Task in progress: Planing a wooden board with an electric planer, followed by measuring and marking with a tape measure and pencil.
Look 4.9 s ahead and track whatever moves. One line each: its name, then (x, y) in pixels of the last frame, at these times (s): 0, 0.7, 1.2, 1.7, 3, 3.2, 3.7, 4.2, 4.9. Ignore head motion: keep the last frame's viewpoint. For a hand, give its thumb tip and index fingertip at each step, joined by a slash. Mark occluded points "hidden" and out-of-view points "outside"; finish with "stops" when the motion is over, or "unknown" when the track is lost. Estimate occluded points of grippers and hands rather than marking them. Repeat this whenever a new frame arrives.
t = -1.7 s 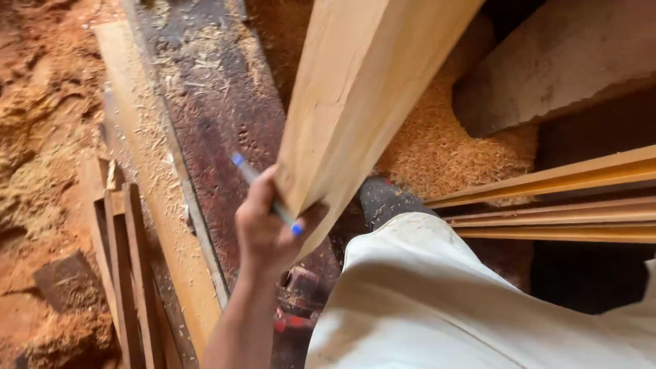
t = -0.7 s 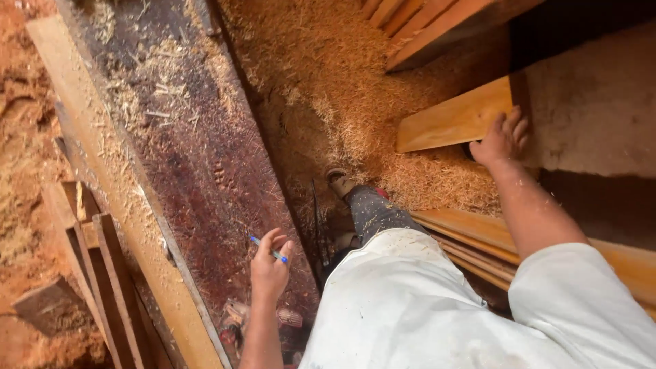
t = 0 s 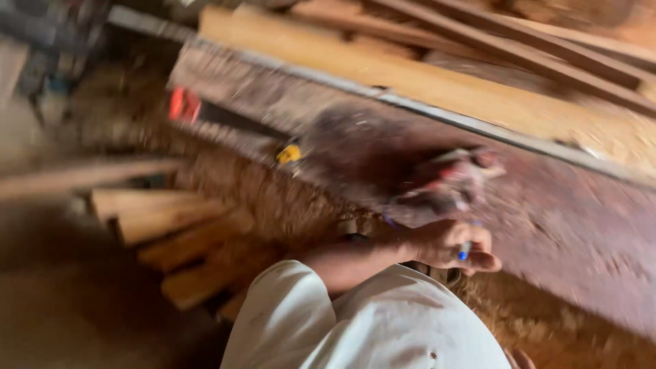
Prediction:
pale yellow wooden board: hidden (195, 294) (226, 292) (227, 279) (502, 291) (616, 317) outside outside outside
blue ballpoint pen: (466, 246) (212, 249) (211, 347) (210, 327) (461, 243) (544, 201) (537, 261) (399, 132) (364, 141)
left hand: (490, 268)/(476, 266) (242, 240)/(242, 231) (237, 317)/(224, 332) (229, 296)/(222, 316) (433, 265)/(460, 248) (501, 238)/(522, 195) (537, 270)/(514, 259) (409, 137)/(406, 132) (371, 143)/(366, 142)

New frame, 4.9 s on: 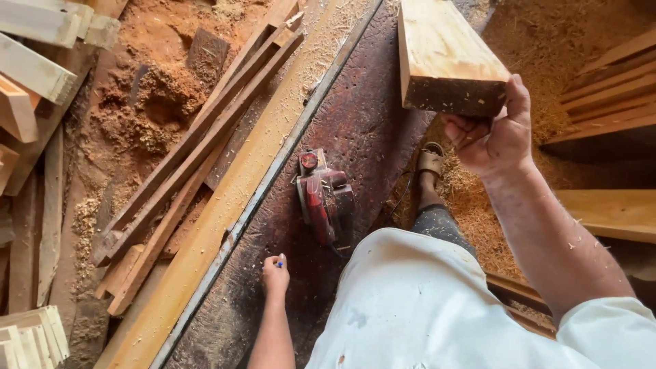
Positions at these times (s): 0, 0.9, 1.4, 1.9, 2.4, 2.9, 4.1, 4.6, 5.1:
pale yellow wooden board: (446, 51) (451, 60) (453, 106) (488, 37) (424, 50) (418, 75) (479, 49) (426, 90) (415, 90)
blue ballpoint pen: (278, 264) (266, 282) (264, 314) stops
left hand: (282, 256)/(280, 260) (275, 285)/(266, 276) (384, 179)/(366, 147) (508, 45)/(487, 19) (426, 78)/(405, 67) (320, 198)/(305, 199) (334, 210)/(327, 204) (333, 217)/(324, 217) (338, 214)/(329, 210)
right hand: (515, 78)/(465, 79) (520, 88)/(468, 85) (505, 166)/(478, 159) unknown

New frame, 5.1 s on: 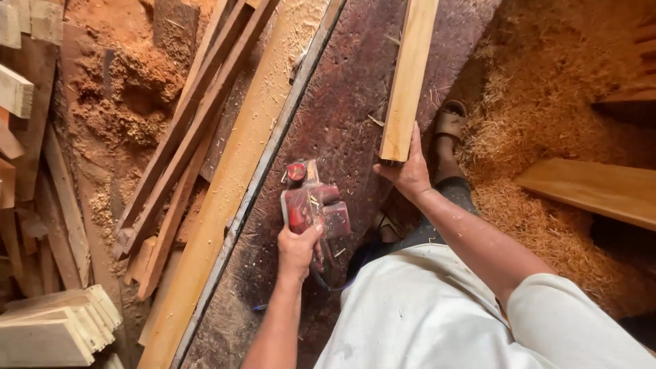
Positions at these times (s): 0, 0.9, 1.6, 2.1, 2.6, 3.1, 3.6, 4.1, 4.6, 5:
pale yellow wooden board: (410, 72) (414, 59) outside (416, 36) (415, 47) outside (402, 105) (413, 67) (419, 19) outside
red electric planer: (311, 208) (395, 174) (433, 44) (408, 138) (396, 163) (434, 43) outside outside outside (315, 111)
left hand: (321, 232)/(313, 227) (392, 230)/(380, 229) (421, 94)/(411, 91) (405, 191)/(399, 186) (393, 222)/(384, 222) (418, 99)/(411, 96) outside outside outside (316, 136)/(311, 131)
right hand: (368, 168)/(415, 119) (402, 159)/(417, 117) (371, 154)/(407, 118) (392, 143)/(403, 119) (401, 162)/(415, 119) (374, 158)/(393, 142) (409, 153)/(415, 115) (403, 128)/(457, 84) (402, 135)/(449, 87) (411, 117)/(438, 95)

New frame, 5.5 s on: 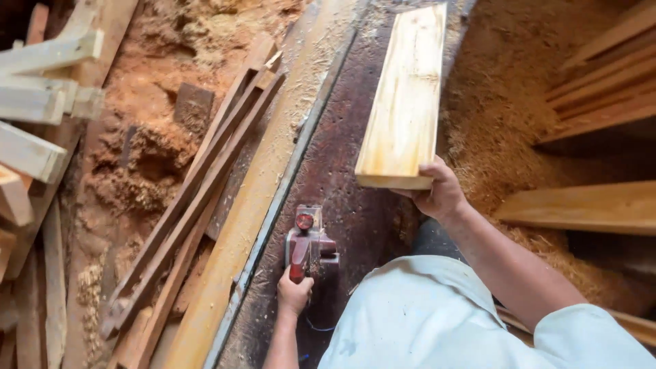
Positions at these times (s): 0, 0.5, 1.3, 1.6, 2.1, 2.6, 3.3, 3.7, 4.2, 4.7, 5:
pale yellow wooden board: (406, 94) (427, 81) (429, 82) (438, 86) (432, 87) (417, 127) (435, 125) (424, 129) (420, 109) (413, 132) (413, 132)
red electric planer: (310, 246) (309, 251) (307, 252) (310, 247) (313, 243) (312, 235) (312, 234) (311, 233) (309, 247) (337, 229) (404, 209)
left hand: (308, 281)/(305, 278) (309, 281)/(306, 276) (308, 282)/(305, 277) (310, 281)/(306, 279) (313, 278)/(305, 281) (322, 239)/(298, 217) (413, 141)/(395, 137) (390, 159)/(383, 152) (306, 270)/(289, 261) (352, 261)/(339, 257) (401, 244)/(391, 236)
right hand: (419, 167)/(411, 145) (508, 99)/(433, 87) (512, 107)/(436, 90) (508, 115)/(465, 97) (512, 118)/(461, 91) (456, 233)/(475, 212) (509, 103)/(528, 90) (420, 160)/(414, 177) (430, 131)/(427, 148) (436, 169)/(435, 179) (459, 221)/(464, 227)

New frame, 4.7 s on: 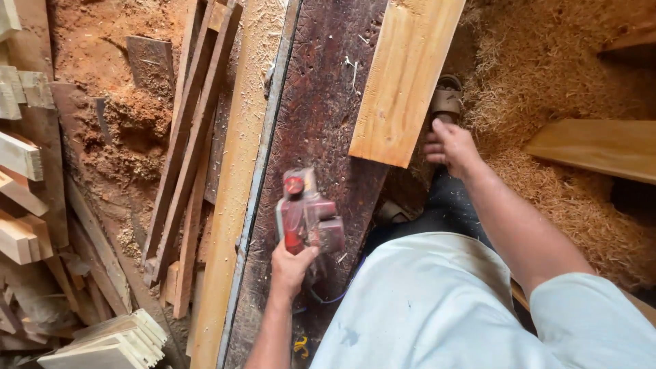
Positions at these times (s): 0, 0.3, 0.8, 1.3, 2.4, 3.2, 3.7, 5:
red electric planer: (306, 215) (383, 186) (394, 164) (453, 20) (364, 191) (407, 56) outside (418, 103)
left hand: (322, 251)/(309, 246) (375, 231)/(366, 220) (385, 209)/(376, 200) (437, 63)/(428, 60) (348, 225)/(356, 228) (389, 73)/(391, 99) outside (392, 126)/(395, 145)
right hand: (433, 121)/(436, 127) (465, 174)/(473, 177) (503, 193)/(511, 197) (519, 179)/(518, 183) (365, 178)/(359, 147) (406, 25)/outside (513, 114)/(516, 113) (451, 119)/(414, 123)

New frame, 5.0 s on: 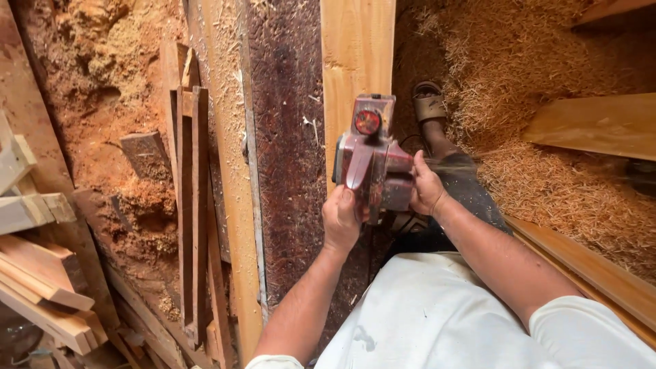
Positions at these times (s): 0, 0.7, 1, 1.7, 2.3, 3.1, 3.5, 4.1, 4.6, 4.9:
pale yellow wooden board: (359, 56) (359, 56) (359, 56) (355, 78) (367, 60) (367, 80) (367, 80) (367, 80) (380, 60) (381, 80)
red electric planer: (372, 159) outside (333, 78) (334, 188) outside (367, 243) (370, 181) outside (331, 186) (330, 219)
left hand: (349, 190)/(362, 201) outside (316, 93)/(342, 122) (319, 223)/(334, 226) outside (353, 285)/(364, 283) (350, 212)/(363, 217) outside (320, 214)/(336, 227) (318, 257)/(333, 259)
right hand: (421, 151)/(387, 160) (426, 147)/(394, 164) (423, 136)/(399, 148) (390, 159)/(394, 145) (391, 167)/(395, 151) (421, 154)/(391, 172) (420, 156)/(392, 169) (418, 156)/(394, 173) (395, 165)/(394, 160) (387, 171)/(393, 155)

